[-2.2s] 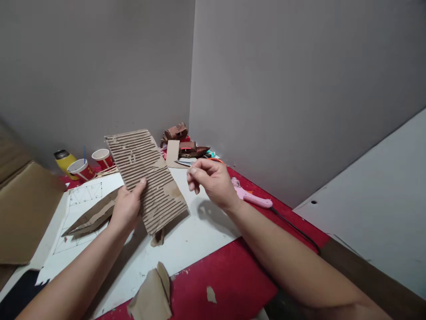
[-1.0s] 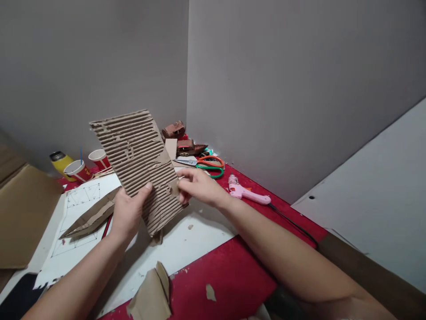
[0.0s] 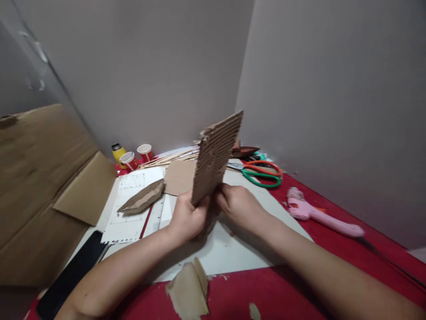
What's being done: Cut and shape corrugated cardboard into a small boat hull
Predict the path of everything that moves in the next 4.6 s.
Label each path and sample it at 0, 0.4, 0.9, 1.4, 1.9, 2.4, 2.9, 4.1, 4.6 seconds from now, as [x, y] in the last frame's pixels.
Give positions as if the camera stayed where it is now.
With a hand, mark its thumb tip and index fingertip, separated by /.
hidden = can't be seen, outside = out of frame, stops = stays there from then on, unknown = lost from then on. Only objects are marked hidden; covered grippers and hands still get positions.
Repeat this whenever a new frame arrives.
large corrugated cardboard sheet: [214, 160] [177, 161] [156, 154] [152, 145] [103, 128] [4, 111] hidden [175, 171] [176, 176]
large crumpled brown paper scrap: [188, 290] [188, 290] [188, 290] [180, 300] [206, 206] [179, 259] [169, 307] hidden hidden
left hand: [209, 196]/[210, 206] [188, 179]/[183, 174] [172, 169]/[166, 164] [171, 164]/[162, 154] [135, 154]/[122, 150] [69, 156]/[47, 145] [60, 207]/[34, 207] [192, 196]/[188, 195] [191, 202]/[188, 197]
right hand: [217, 194]/[216, 200] [223, 180]/[231, 193] [210, 218]/[214, 222] [182, 313]/[181, 276] [204, 199]/[201, 192] [181, 251]/[182, 246] outside [251, 180]/[244, 175] [260, 179]/[258, 176]

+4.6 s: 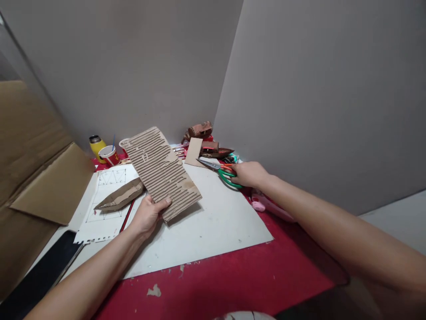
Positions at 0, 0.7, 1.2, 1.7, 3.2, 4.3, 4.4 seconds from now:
large corrugated cardboard sheet: [160, 172] [130, 144] [157, 115] [165, 131] [171, 133] [172, 130] [172, 130]
green and orange scissors: [222, 172] [227, 206] [212, 197] [214, 200] [216, 206] stops
left hand: [174, 198]/[171, 193] [153, 169]/[153, 168] [180, 157]/[176, 156] [182, 163]/[180, 164] [184, 167]/[181, 170] [187, 170]/[181, 173] [187, 170]/[181, 173]
right hand: [234, 178]/[233, 175] [219, 221]/[222, 212] [210, 208]/[210, 206] [211, 212]/[209, 208] [213, 215]/[210, 214] [212, 215]/[217, 221] [212, 215]/[217, 222]

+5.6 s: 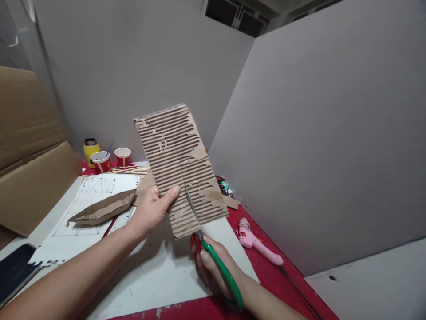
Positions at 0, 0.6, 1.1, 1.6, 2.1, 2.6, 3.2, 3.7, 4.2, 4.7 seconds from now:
large corrugated cardboard sheet: [180, 169] [183, 176] [189, 182] [188, 187] [185, 188] [174, 174] [184, 182] [178, 182] [190, 196] [197, 198]
green and orange scissors: [204, 244] [208, 242] [216, 249] [218, 251] [220, 252] [220, 254] [219, 256] [206, 243] [207, 238] [211, 243]
left hand: [181, 187]/[186, 189] [187, 195]/[189, 200] [193, 200]/[197, 206] [192, 198]/[193, 203] [184, 190]/[189, 192] [175, 183]/[178, 176] [179, 181]/[180, 180] [174, 176]/[172, 175] [186, 193]/[186, 194] [192, 195]/[193, 196]

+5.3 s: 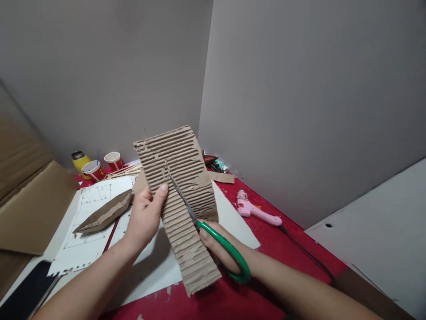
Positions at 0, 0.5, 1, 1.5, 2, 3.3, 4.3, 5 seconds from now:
large corrugated cardboard sheet: [178, 191] [183, 189] [187, 188] [189, 185] [189, 185] [189, 190] [199, 210] [211, 194]
green and orange scissors: [199, 224] [203, 227] [203, 225] [203, 220] [209, 228] [213, 234] [231, 257] [224, 237]
left hand: [168, 185]/[172, 181] [171, 186]/[178, 184] [175, 188]/[182, 189] [177, 191]/[182, 191] [170, 191]/[178, 190] [172, 192]/[174, 199] [176, 207]/[175, 218] [186, 193]/[186, 206]
right hand: [198, 230]/[197, 247] [199, 235]/[200, 247] [199, 228]/[196, 245] [200, 223]/[199, 244] [207, 231]/[208, 248] [211, 239]/[220, 263] [228, 273]/[242, 293] [225, 245]/[218, 252]

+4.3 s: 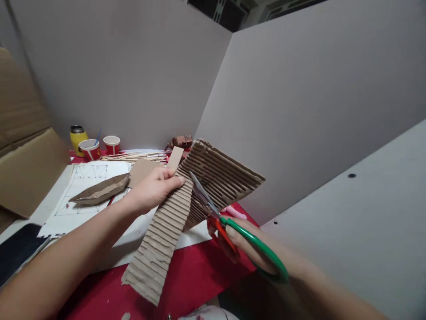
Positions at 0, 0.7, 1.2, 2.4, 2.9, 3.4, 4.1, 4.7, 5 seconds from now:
large corrugated cardboard sheet: [208, 185] [215, 177] [220, 174] [220, 175] [219, 160] [197, 130] [174, 161] stops
green and orange scissors: [222, 221] [216, 211] [219, 204] [217, 211] [234, 212] [243, 214] [200, 199] [198, 196] [200, 195]
left hand: [189, 182]/[187, 190] [195, 175]/[196, 182] [207, 167]/[205, 172] [207, 166]/[209, 170] [200, 155]/[204, 159] [186, 137]/[180, 145] [173, 174]/[171, 176] [178, 176]/[175, 179] [178, 177]/[175, 179]
right hand: [221, 228]/[224, 246] [219, 213]/[208, 224] [223, 203]/[210, 215] [221, 214]/[207, 223] [244, 212]/[221, 225] [252, 213]/[226, 227] [197, 194]/[195, 214] [194, 191]/[195, 213] [194, 191]/[199, 213]

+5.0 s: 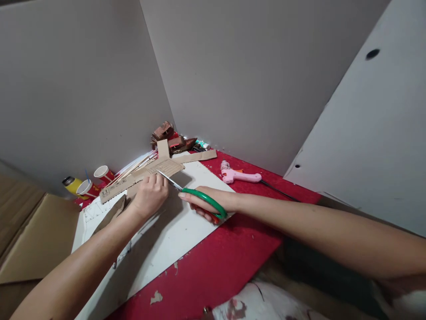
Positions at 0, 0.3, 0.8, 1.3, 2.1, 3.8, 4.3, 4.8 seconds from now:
large corrugated cardboard sheet: [150, 173] [154, 168] [156, 167] [151, 172] [156, 173] [169, 203] [84, 177] [52, 230]
green and orange scissors: [186, 192] [187, 196] [187, 197] [190, 198] [192, 201] [210, 149] [211, 152] [205, 160]
small corrugated cardboard strip: hidden hidden hidden hidden hidden [195, 169] [200, 168] [196, 177]
left hand: [160, 183]/[162, 185] [158, 185]/[160, 186] [158, 188]/[160, 185] [159, 191]/[163, 183] [154, 193]/[161, 189] [170, 196]/[165, 195] [76, 176]/[74, 175] [45, 207]/[35, 207]
right hand: [175, 193]/[195, 209] [178, 200]/[197, 210] [179, 202]/[197, 213] [182, 201]/[198, 214] [186, 200]/[199, 220] [194, 161]/[198, 156] [195, 163]/[199, 157] [190, 168]/[195, 166]

